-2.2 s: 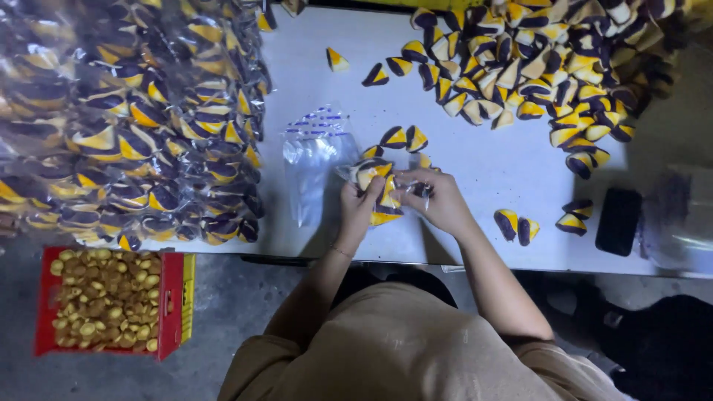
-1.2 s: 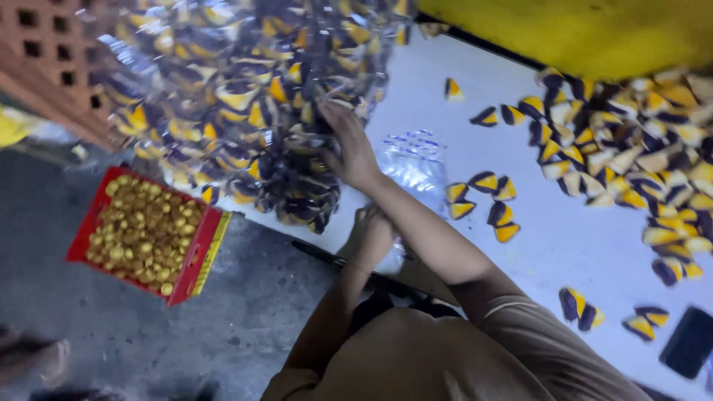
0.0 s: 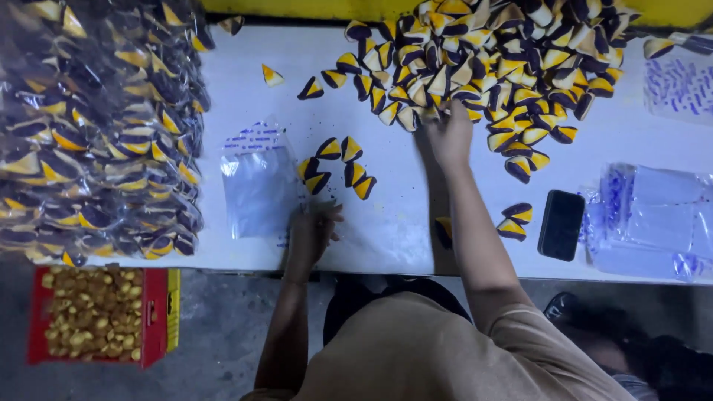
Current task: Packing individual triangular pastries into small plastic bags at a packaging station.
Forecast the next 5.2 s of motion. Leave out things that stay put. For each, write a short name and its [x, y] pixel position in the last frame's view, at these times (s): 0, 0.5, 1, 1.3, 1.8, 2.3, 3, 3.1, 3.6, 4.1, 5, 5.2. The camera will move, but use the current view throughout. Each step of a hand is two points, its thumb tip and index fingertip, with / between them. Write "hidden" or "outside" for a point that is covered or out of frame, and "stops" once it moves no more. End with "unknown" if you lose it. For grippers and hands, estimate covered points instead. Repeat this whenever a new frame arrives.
clear plastic pastry bag: [362, 228] [379, 236] [349, 242] [315, 225] [271, 201] [309, 213] [347, 227] [340, 229] [390, 216] [418, 223] [292, 258] [291, 254]
yellow and purple triangular pastry pair: [443, 111] [414, 144] [358, 199] [317, 239] [264, 211] [298, 226] [348, 251] [340, 252] [379, 228] [406, 239] [303, 286] [302, 284]
yellow and purple triangular pastry pair: hidden hidden hidden hidden hidden [420, 110] [362, 220] [356, 228] [396, 202] [420, 205] [277, 262] [278, 259]
yellow and purple triangular pastry: [351, 148] [351, 148] [351, 148] [351, 148] [351, 148] [351, 148] [351, 148] [351, 148] [351, 148] [351, 148] [366, 140] [384, 136]
left hand: [332, 216]/[343, 211] [342, 225]/[347, 213] [384, 214]/[383, 193] [335, 207]/[337, 215] [263, 188]/[266, 191] [309, 223]/[313, 198] [358, 204]/[360, 205] [331, 206]/[335, 202] [394, 195]/[396, 202] [434, 219]/[435, 196] [287, 264]/[285, 257] [290, 260]/[287, 251]
right hand: [428, 121]/[441, 109] [402, 159]/[399, 146] [380, 207]/[396, 202] [318, 249]/[323, 247] [350, 127]/[342, 111] [407, 123]/[416, 110] [359, 214]/[351, 206] [352, 217]/[347, 211] [412, 221]/[406, 201] [428, 219]/[432, 205] [369, 151]/[357, 138] [382, 155]/[383, 146]

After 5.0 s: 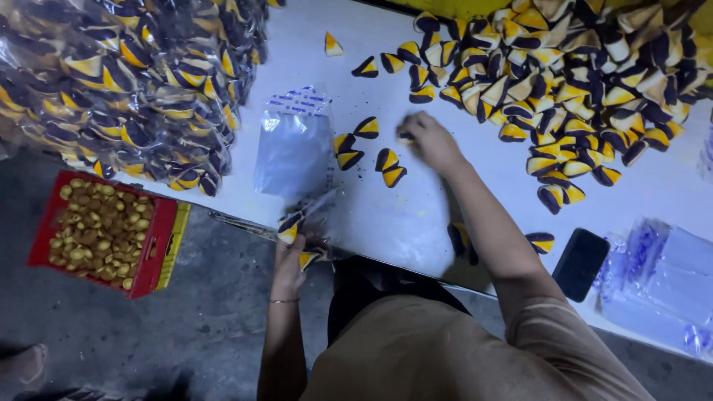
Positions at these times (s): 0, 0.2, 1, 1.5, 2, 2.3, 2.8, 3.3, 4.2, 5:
clear plastic pastry bag: [305, 228] [306, 224] [324, 166] [319, 159] [249, 155] [164, 133] hidden hidden hidden hidden
clear plastic pastry bag: hidden hidden hidden hidden hidden hidden [302, 179] [362, 195] [384, 219] [368, 204]
yellow and purple triangular pastry pair: [309, 258] [308, 256] [317, 186] [324, 183] [260, 166] hidden hidden hidden hidden hidden
yellow and purple triangular pastry pair: [291, 228] [292, 225] [311, 152] [308, 148] [236, 153] hidden hidden hidden hidden hidden
yellow and purple triangular pastry: [408, 134] [428, 133] [438, 127] [349, 158] hidden hidden hidden hidden hidden hidden
yellow and purple triangular pastry: [367, 128] [367, 128] [443, 136] [352, 162] hidden hidden hidden hidden hidden hidden
left hand: [300, 233]/[300, 225] [304, 229]/[303, 221] [313, 150]/[335, 154] [332, 159]/[330, 145] [246, 164]/[267, 145] [293, 173]/[296, 170] [297, 153]/[295, 145] [353, 178]/[360, 176] [373, 211]/[374, 209] [340, 191]/[361, 183]
right hand: [407, 145]/[399, 129] [420, 151]/[424, 143] [434, 131]/[450, 124] [322, 166]/[323, 147] [239, 135]/[235, 135] [164, 122]/[165, 115] [307, 165]/[308, 159] [367, 173]/[374, 175] [400, 239]/[413, 239] [455, 91]/[464, 76]

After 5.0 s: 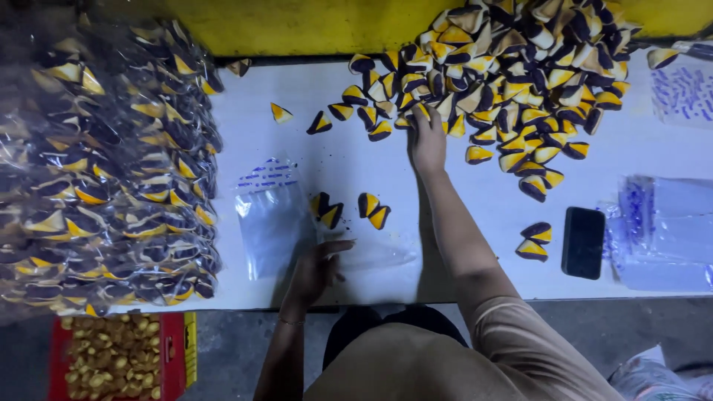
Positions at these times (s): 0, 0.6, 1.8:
clear plastic pastry bag: [368, 258] [393, 241] [359, 276]
yellow and purple triangular pastry pair: [421, 114] hidden [362, 296]
yellow and purple triangular pastry: [479, 155] [479, 155] [450, 154]
left hand: [337, 255]/[354, 241] [451, 250]/[448, 231] [359, 269]/[356, 273]
right hand: [412, 120]/[415, 104] [408, 241]/[407, 226] [445, 156]/[462, 142]

